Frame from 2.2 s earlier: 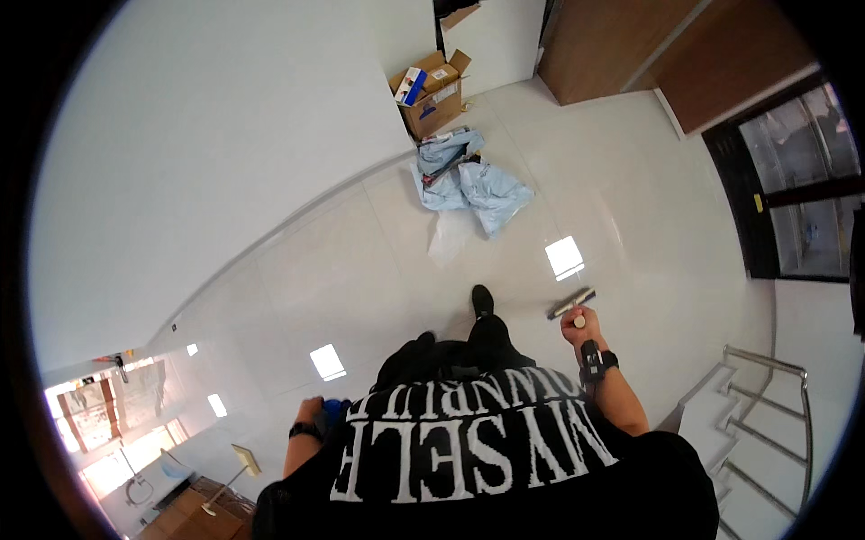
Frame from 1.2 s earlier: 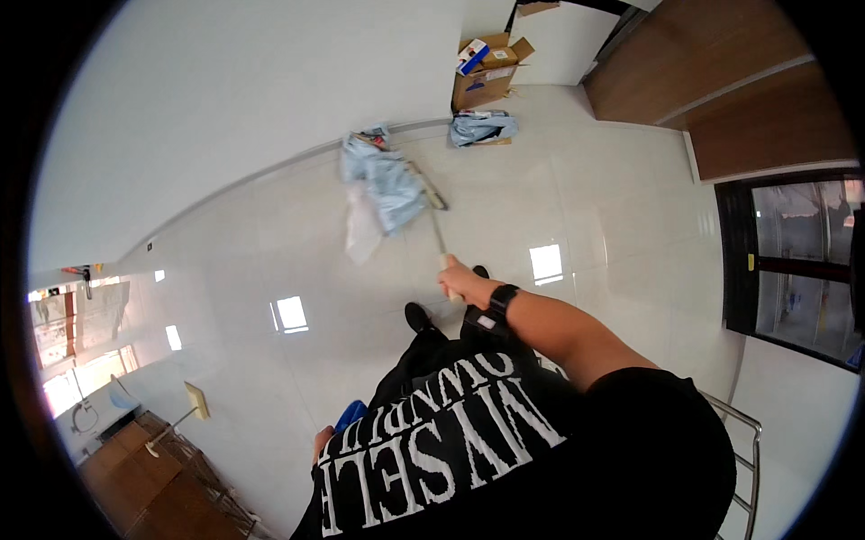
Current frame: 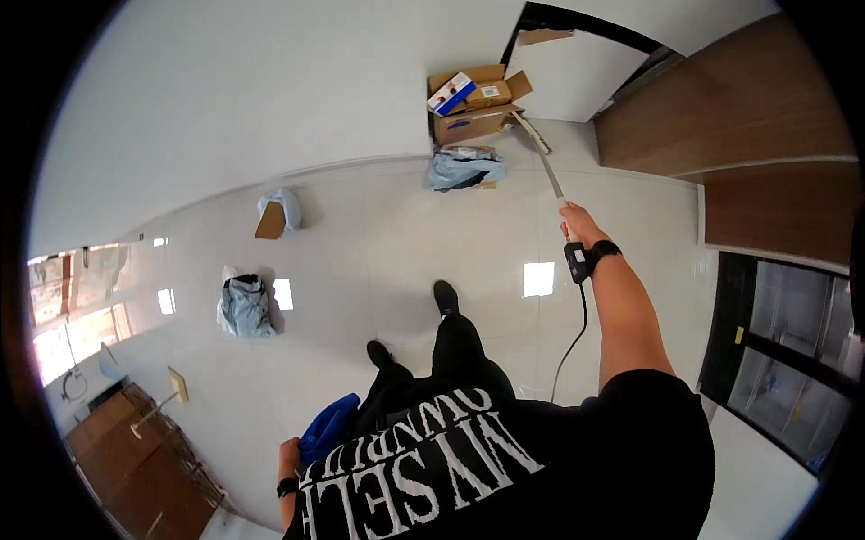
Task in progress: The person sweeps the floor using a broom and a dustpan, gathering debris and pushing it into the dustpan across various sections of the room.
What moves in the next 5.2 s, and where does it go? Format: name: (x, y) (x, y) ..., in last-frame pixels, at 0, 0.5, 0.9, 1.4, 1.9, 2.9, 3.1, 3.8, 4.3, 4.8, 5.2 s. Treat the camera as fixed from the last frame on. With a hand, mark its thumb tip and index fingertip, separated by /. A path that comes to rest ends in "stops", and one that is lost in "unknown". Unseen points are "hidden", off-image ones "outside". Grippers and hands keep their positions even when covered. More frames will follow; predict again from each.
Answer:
cream-handled broom: (551, 178) (489, 241) (421, 295) (300, 349) (431, 301) (280, 356) (280, 370) (331, 320) (222, 285) (155, 314) (218, 314)
blue cloth: (328, 427) (340, 436) (349, 443) (347, 458) (358, 464) (372, 475) (379, 479) (358, 468) (320, 462) (322, 471) (319, 473)
pale blue mailer bag with cardboard flap: (277, 215) (277, 215) (277, 215) (277, 215) (277, 215) (277, 215) (277, 215) (277, 215) (276, 213) (154, 255) (157, 251)
pale blue mailer bag with black lining: (465, 167) (445, 178) (383, 204) (329, 220) (329, 220) (329, 220) (329, 220) (329, 220) (214, 297) (139, 358) (171, 351)
white plastic bag: (223, 300) (223, 300) (223, 300) (223, 300) (223, 300) (223, 300) (223, 300) (223, 300) (223, 300) (209, 360) (221, 357)
small yellow wrapper scrap: hidden (474, 159) (448, 201) (448, 201) (448, 201) (448, 201) (448, 201) (448, 201) (259, 242) (155, 278) (168, 274)
right hand: (559, 214)/(558, 215) (498, 291)/(498, 286) (448, 350)/(452, 332) (355, 386)/(353, 366) (471, 353)/(471, 333) (331, 384)/(329, 363) (327, 392)/(327, 376) (368, 345)/(372, 347) (227, 294)/(228, 294) (171, 310)/(173, 308) (246, 341)/(248, 339)

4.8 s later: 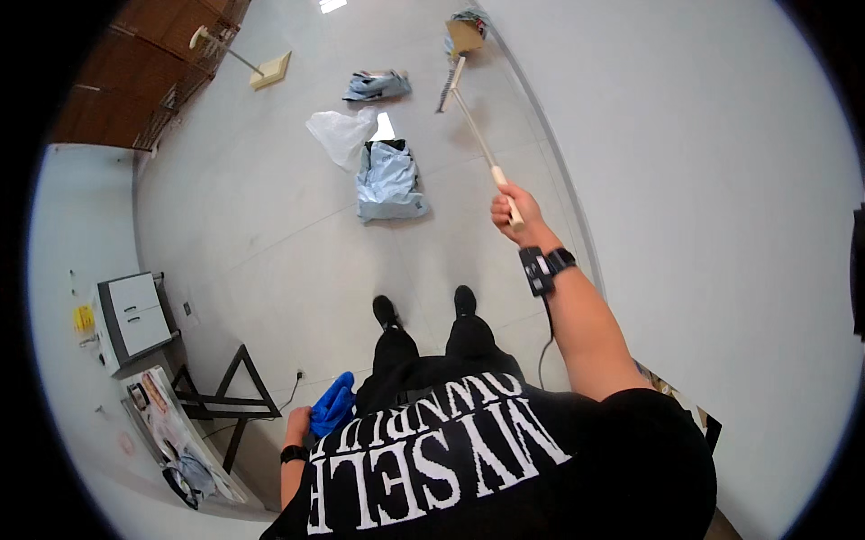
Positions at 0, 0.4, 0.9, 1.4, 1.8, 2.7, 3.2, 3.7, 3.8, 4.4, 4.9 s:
cream-handled broom: (480, 139) (524, 290) (407, 328) (303, 146) (318, 61) (283, 48) outside outside outside outside (391, 8)
cream long-handled dustpan: (268, 72) (268, 72) (268, 72) (268, 72) (268, 72) (268, 72) (268, 72) (268, 72) (268, 72) (275, 66) (279, 52)
blue cloth: (333, 404) (303, 374) (261, 334) (266, 378) (259, 331) (232, 227) (205, 160) (203, 81) (200, 75) (211, 83) (225, 55)
large pale blue mailer bag: (389, 182) (389, 182) (389, 182) (362, 138) (349, 43) (403, 20) stops
pale blue mailer bag with black lining: (377, 86) (318, 53) (318, 53) (318, 53) (318, 53) (318, 53) (299, 6) outside stops
white plastic bag: (341, 135) (331, 125) (331, 125) (331, 125) (331, 125) (254, 54) outside outside stops
small yellow wrapper scrap: (449, 49) (430, 40) stops
left hand: (311, 414)/(310, 415) (279, 372)/(280, 370) (246, 339)/(248, 340) (253, 384)/(255, 385) (239, 338)/(242, 341) (219, 238)/(220, 238) (193, 158)/(194, 160) (193, 76)/(185, 82) (194, 70)/(185, 70) (211, 73)/(205, 80) (214, 46)/(209, 53)
right hand: (504, 189)/(504, 190) (526, 367)/(527, 366) (413, 330)/(421, 336) (300, 139)/(305, 139) (325, 76)/(323, 79) (306, 35)/(310, 36) outside outside outside (337, 0)/(345, 6) (376, 15)/(376, 14)

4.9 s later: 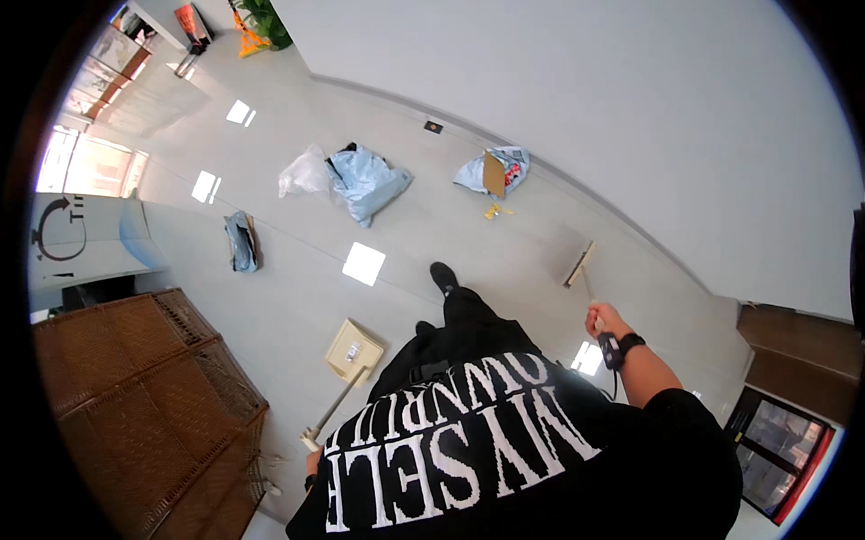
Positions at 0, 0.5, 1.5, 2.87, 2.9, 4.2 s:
cream-handled broom: (588, 286) (499, 192) (485, 193) (325, 121) (341, 124) (306, 200)
cream long-handled dustpan: (353, 354) (331, 325) (308, 292) (306, 291) (305, 289) (284, 269)
blue cloth: (355, 438) (344, 411) (272, 373) (284, 366) (281, 366) (274, 372)
pale blue mailer bag with cardboard flap: (493, 173) (492, 166) (223, 141) stops
left hand: (327, 446)/(326, 453) (319, 432)/(324, 443) (255, 366)/(254, 376) (266, 364)/(267, 375) (265, 363)/(266, 374) (264, 364)/(261, 369)
right hand: (586, 307)/(594, 310) (479, 207)/(483, 205) (495, 235)/(500, 226) (373, 158)/(370, 151) (389, 166)/(387, 159) (318, 225)/(325, 224)

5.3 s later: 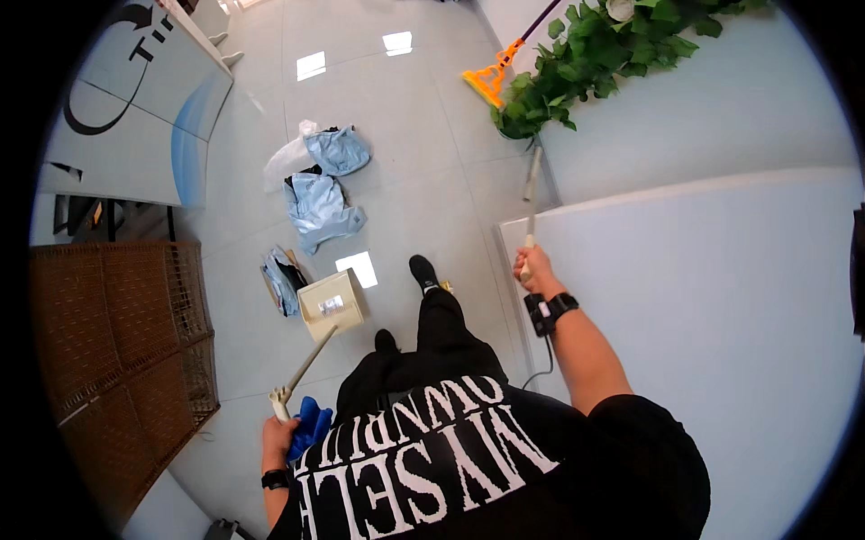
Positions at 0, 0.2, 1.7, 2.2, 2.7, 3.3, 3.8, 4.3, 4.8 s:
cream-handled broom: (531, 216) (542, 195) (488, 190) (536, 188) (445, 181) (424, 293) (350, 249) (336, 300) (306, 316)
cream long-handled dustpan: (331, 308) (332, 296) (337, 343) (341, 313) (351, 300) (319, 351) (320, 370) (334, 392) (339, 377)
blue cloth: (311, 425) (315, 423) (336, 460) (333, 431) (336, 432) (338, 452) (357, 443) (372, 446) (366, 443)
small yellow wrapper scrap: (447, 286) (447, 286) (447, 286) (447, 286) (447, 286) (437, 283) (357, 225) stops
left hand: (296, 421)/(290, 426) (296, 421)/(291, 428) (317, 458)/(317, 468) (309, 440)/(309, 454) (315, 435)/(314, 446) (325, 447)/(325, 453) (344, 442)/(346, 448) (357, 451)/(363, 457) (356, 451)/(362, 460)
right hand: (520, 249)/(524, 250) (519, 209)/(524, 211) (494, 242)/(505, 230) (530, 219)/(532, 221) (458, 218)/(459, 217) (431, 298)/(438, 304) (381, 257)/(376, 259) (371, 289)/(373, 299) (324, 301)/(327, 301)

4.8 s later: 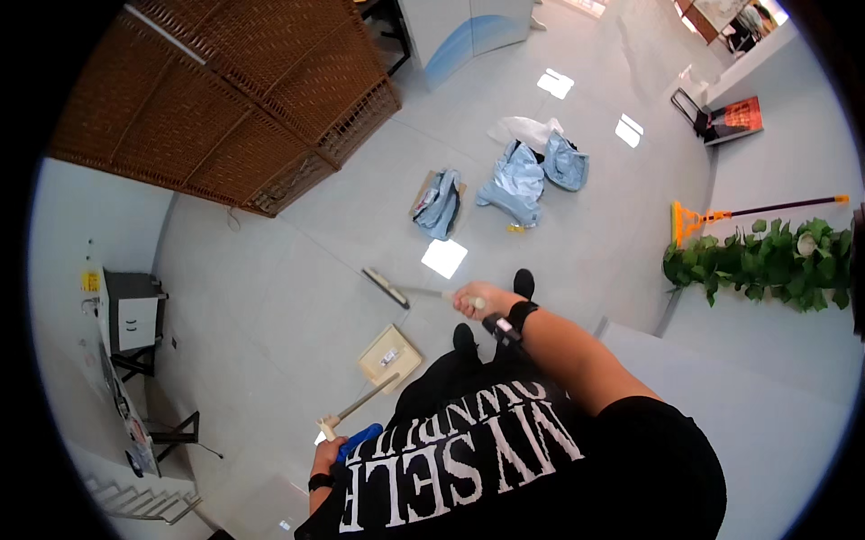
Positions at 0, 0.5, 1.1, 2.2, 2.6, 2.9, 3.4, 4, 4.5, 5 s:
cream-handled broom: (423, 293) (544, 211) (590, 122) (600, 97) (571, 71) (518, 70) (565, 25) (570, 8) (589, 21) (666, 78)
cream long-handled dustpan: (389, 360) (421, 317) (466, 229) (449, 187) (470, 138) (479, 127) (493, 91) (504, 70) (513, 52) (537, 34)
blue cloth: (361, 439) (378, 399) (397, 352) (383, 265) (407, 193) (418, 164) (462, 105) (463, 81) (465, 51) (475, 13)
large pale blue mailer bag: (514, 184) (514, 184) (585, 129) (589, 132) (585, 121) stops
pale blue mailer bag with black lining: (438, 204) (485, 156) (561, 59) (552, 67) (552, 67) (552, 67) (552, 67) (612, 42) (631, 52) (631, 52)
left hand: (346, 439)/(342, 448) (359, 398)/(354, 408) (369, 343)/(364, 356) (362, 251)/(352, 264) (389, 179)/(378, 192) (405, 152)/(394, 163) (439, 92)/(426, 104) (444, 64)/(432, 74) (449, 32)/(435, 36) (474, 2)/(465, 4)
right hand: (455, 295)/(458, 299) (591, 226)/(595, 232) (621, 158)/(613, 157) (627, 110)/(626, 114) (598, 98)/(594, 101) (545, 83)/(543, 86) (594, 33)/(594, 34) (593, 24)/(589, 25) (598, 34)/(596, 39) (658, 81)/(662, 93)

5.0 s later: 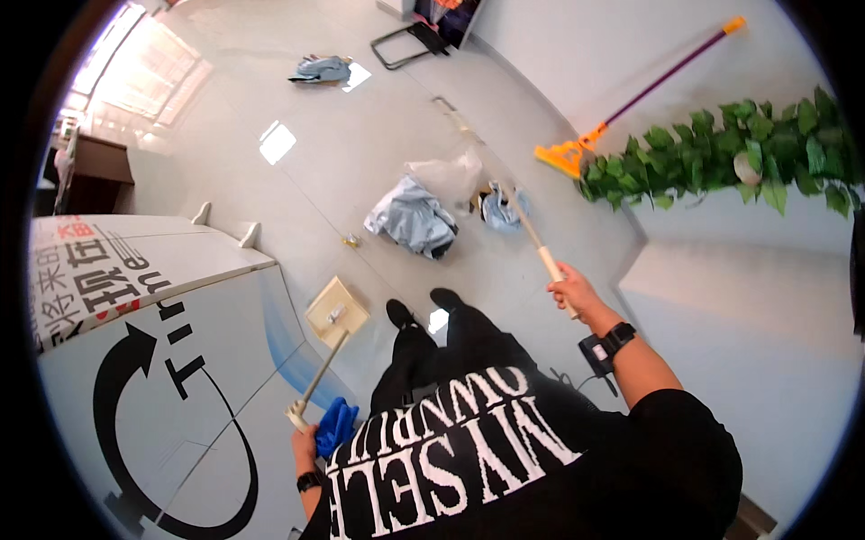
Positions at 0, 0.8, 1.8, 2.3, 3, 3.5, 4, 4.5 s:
cream-handled broom: (516, 209) (459, 248) (536, 307) (368, 275) (336, 285) (328, 205) (311, 198) (297, 239)
cream long-handled dustpan: (335, 315) (331, 308) (310, 283) (271, 237) (319, 352) (313, 342) (303, 302) (323, 328)
blue cloth: (335, 425) (320, 417) (299, 391) (266, 373) (325, 448) (348, 447) (360, 420) (378, 426)
large pale blue mailer bag: (412, 217) (411, 219) (315, 220) (317, 157) (293, 119) stops
pale blue mailer bag with cardboard flap: (499, 207) (462, 186) (265, 99) stops
white plastic bag: (449, 177) (413, 158) (240, 115) stops
left hand: (317, 427)/(316, 431) (300, 412)/(298, 416) (281, 378)/(279, 381) (251, 367)/(251, 374) (313, 441)/(310, 442) (334, 445)/(332, 447) (340, 429)/(341, 436) (358, 433)/(359, 443)
right hand: (551, 289)/(550, 266) (442, 276)/(445, 281) (530, 336)/(536, 340) (360, 287)/(371, 288) (399, 314)/(405, 312) (362, 177)/(368, 176) (358, 176)/(353, 178) (314, 210)/(317, 209)

